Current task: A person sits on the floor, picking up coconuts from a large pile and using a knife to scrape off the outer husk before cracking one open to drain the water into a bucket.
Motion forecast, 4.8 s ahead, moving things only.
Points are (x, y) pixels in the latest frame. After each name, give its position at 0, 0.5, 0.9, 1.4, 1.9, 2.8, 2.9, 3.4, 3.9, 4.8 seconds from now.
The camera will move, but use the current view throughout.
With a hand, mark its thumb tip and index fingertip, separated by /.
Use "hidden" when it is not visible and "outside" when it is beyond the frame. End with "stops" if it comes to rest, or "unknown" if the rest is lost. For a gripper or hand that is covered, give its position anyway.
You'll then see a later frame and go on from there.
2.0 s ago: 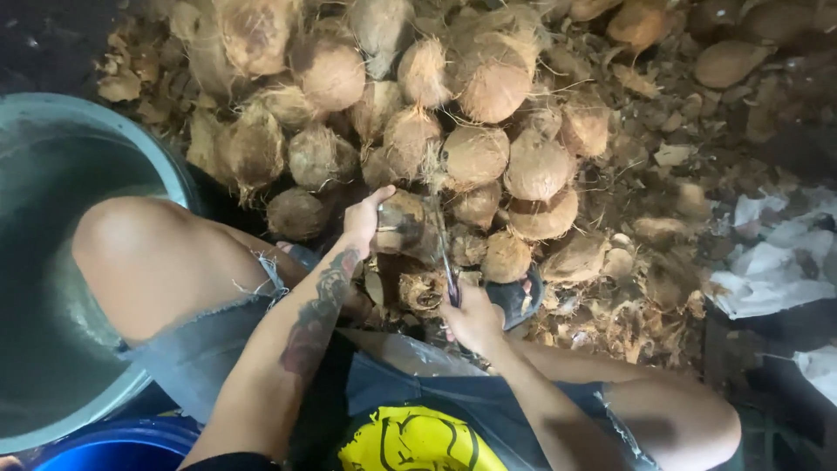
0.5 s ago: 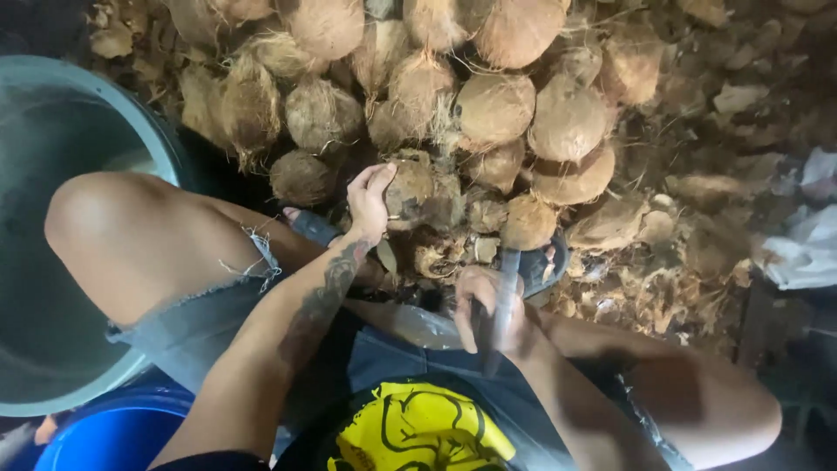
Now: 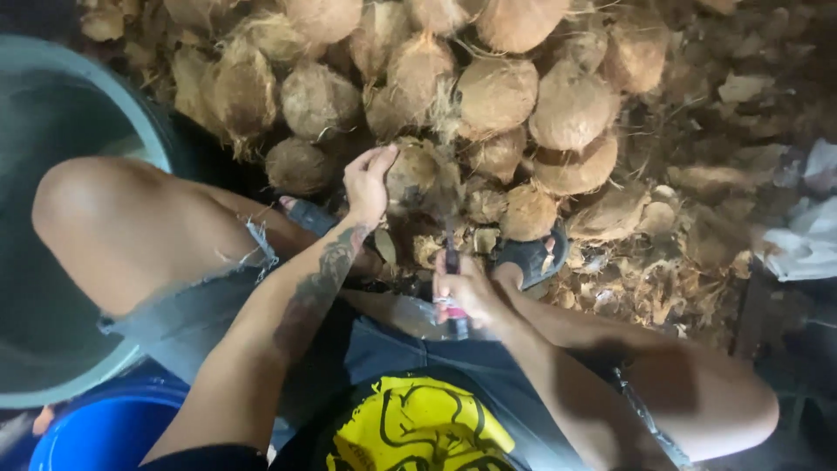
round brown coconut: (408, 174) (399, 176) (399, 170) (405, 174) (400, 177) (403, 173) (401, 172) (407, 172) (407, 173) (410, 156)
curved machete knife: (451, 255) (461, 238) (483, 261) (452, 220) (449, 224) (494, 241) (503, 280) (478, 222) (462, 216) (508, 230)
left hand: (394, 151)/(392, 154) (393, 145)/(380, 160) (395, 153)/(379, 137) (407, 155)/(399, 134) (417, 152)/(396, 135) (404, 163)/(384, 140) (400, 160)/(386, 135) (415, 164)/(401, 137) (418, 157)/(404, 136) (391, 118)/(412, 106)
right hand: (443, 287)/(445, 280) (447, 271)/(445, 273) (436, 265)/(438, 249) (449, 270)/(451, 263) (450, 259)/(447, 255) (459, 279)/(458, 286) (459, 283)/(464, 278) (456, 265)/(454, 253) (454, 255)/(457, 253) (479, 272)/(482, 275)

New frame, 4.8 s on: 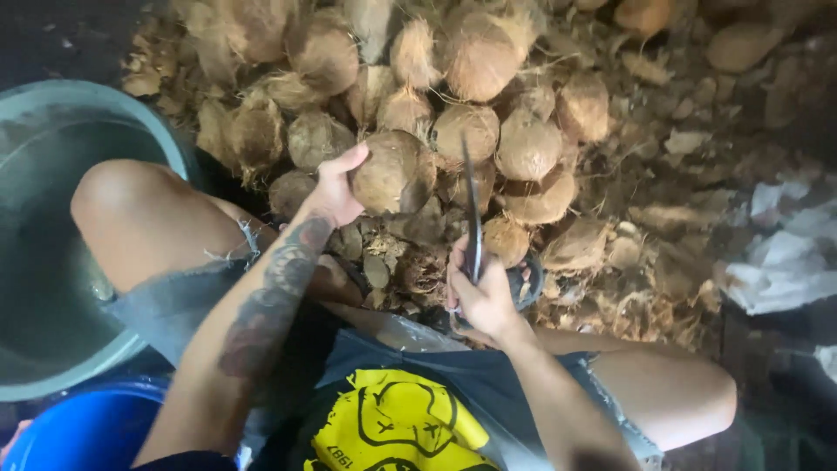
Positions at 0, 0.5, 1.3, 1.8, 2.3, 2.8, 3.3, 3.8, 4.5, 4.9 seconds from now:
round brown coconut: (391, 173) (355, 178) (382, 189) (384, 190) (385, 192) (378, 184) (381, 193) (380, 193) (385, 194) (384, 200)
curved machete knife: (473, 229) (525, 349) (444, 250) (447, 257) (444, 247) (430, 240) (425, 226) (427, 233) (452, 251) (417, 227)
left hand: (374, 140)/(392, 134) (341, 149)/(353, 147) (369, 159)/(379, 151) (367, 148)/(385, 154) (368, 152)/(386, 158) (360, 146)/(380, 151) (370, 154)/(385, 163) (368, 155)/(381, 159) (367, 151)/(387, 150) (378, 160)/(382, 170)
right hand: (452, 267)/(454, 268) (443, 301)/(449, 332) (436, 280)/(440, 293) (437, 274)/(431, 284) (431, 271)/(440, 285) (423, 272)/(424, 264) (430, 272)/(430, 268) (437, 279)/(434, 275) (445, 275)/(442, 284) (430, 277)/(430, 261)

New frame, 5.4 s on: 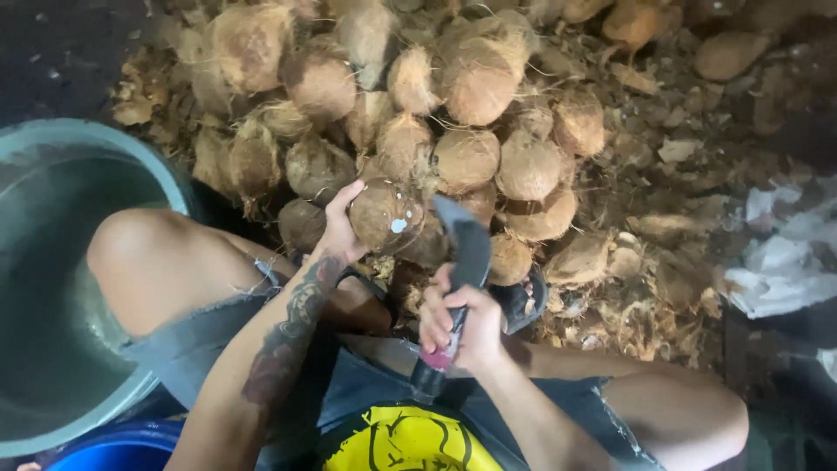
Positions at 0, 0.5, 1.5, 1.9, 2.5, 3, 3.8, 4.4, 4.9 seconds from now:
curved machete knife: (464, 268) (451, 268) (547, 336) (462, 280) (442, 283) (432, 264) (457, 268) (448, 269) (435, 261)
left hand: (366, 176)/(389, 181) (366, 175)/(396, 183) (381, 193)/(394, 199) (377, 180)/(399, 186) (373, 187)/(400, 194) (372, 179)/(391, 185) (372, 179)/(394, 183) (351, 172)/(390, 176) (376, 191)/(391, 192)
right hand: (449, 304)/(444, 289) (439, 296)/(443, 310) (445, 323)/(451, 324) (450, 314)/(448, 316) (437, 327)/(438, 325) (431, 299)/(437, 292) (447, 302)/(450, 317) (440, 312)/(436, 312) (433, 312)/(430, 309)

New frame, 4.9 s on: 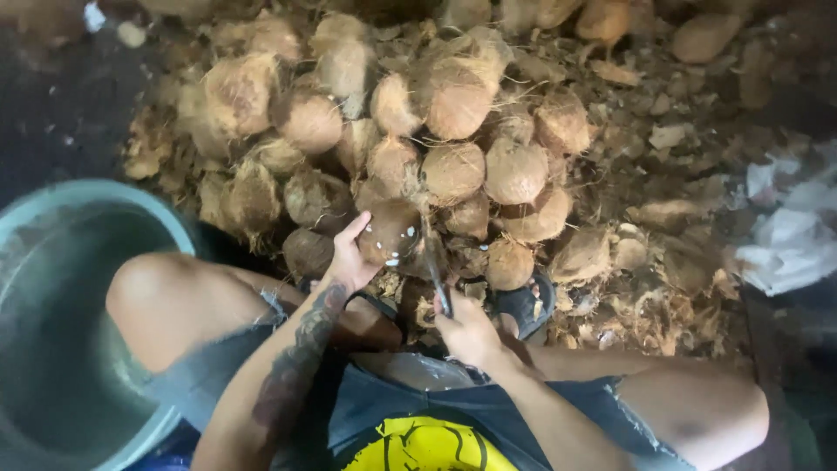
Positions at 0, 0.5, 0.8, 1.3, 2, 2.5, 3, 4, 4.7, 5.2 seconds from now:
curved machete knife: (435, 272) (453, 285) (491, 285) (446, 276) (437, 267) (437, 265) (495, 307) (466, 278) (452, 276) (455, 290)
left hand: (370, 212)/(385, 212) (363, 204)/(386, 202) (381, 219)/(388, 217) (382, 216)/(391, 200) (376, 202)/(390, 199) (384, 211)/(382, 202) (370, 205)/(387, 201) (367, 203)/(388, 208) (350, 196)/(381, 197) (358, 199)/(387, 204)
right hand: (440, 322)/(437, 319) (441, 306)/(443, 324) (453, 312)/(442, 305) (449, 341)/(440, 329) (441, 322)/(442, 319) (433, 303)/(438, 307) (443, 318)/(444, 324) (456, 308)/(448, 303) (438, 316)/(428, 297) (443, 303)/(442, 310)

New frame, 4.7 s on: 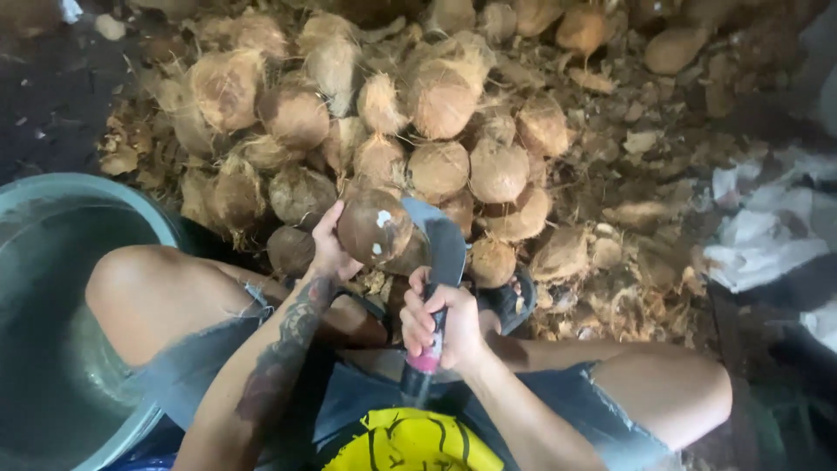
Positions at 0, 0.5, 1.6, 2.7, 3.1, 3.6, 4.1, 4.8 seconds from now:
round brown coconut: (374, 226) (377, 230) (377, 227) (393, 229) (374, 232) (377, 225) (380, 226) (264, 207)
curved machete knife: (442, 268) (443, 286) (559, 298) (476, 272) (435, 274) (440, 264) (434, 266) (432, 289)
left hand: (343, 189)/(374, 191) (351, 193)/(379, 200) (354, 203)/(380, 201) (352, 200)/(393, 202) (358, 201)/(378, 206) (349, 199)/(376, 200) (349, 189)/(383, 194) (181, 196)/(265, 159)
right hand: (427, 307)/(418, 289) (430, 299)/(429, 306) (439, 329)/(456, 338) (449, 323)/(442, 318) (436, 298)/(435, 305) (419, 318)/(425, 307) (434, 303)/(436, 313) (425, 339)/(425, 335)

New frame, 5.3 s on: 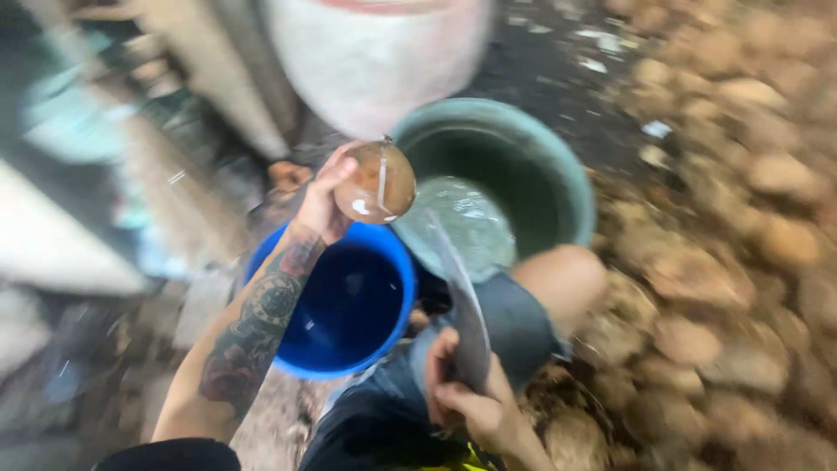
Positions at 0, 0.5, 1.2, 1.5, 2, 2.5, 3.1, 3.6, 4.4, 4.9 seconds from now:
round brown coconut: (374, 183) (233, 197) (58, 240) (53, 246) (53, 261) (63, 258) (183, 180) (532, 128) (651, 257) (660, 284)
curved machete knife: (464, 307) (347, 280) (290, 286) (303, 287) (301, 297) (304, 300) (369, 235) (701, 290) (662, 308) (682, 316)
left hand: (355, 163)/(369, 146) (249, 215)/(213, 156) (141, 280)/(37, 202) (146, 292)/(39, 207) (151, 305)/(47, 223) (162, 303)/(64, 221) (176, 180)/(146, 134) (491, 81)/(527, 92) (665, 216)/(660, 240) (680, 257)/(664, 263)
right hand: (434, 391)/(440, 382) (349, 353)/(351, 349) (327, 333)/(331, 337) (343, 336)/(343, 341) (343, 346)/(344, 350) (339, 348)/(343, 352) (394, 322)/(394, 319) (709, 330)/(666, 334) (647, 335)/(663, 340) (662, 342)/(686, 342)

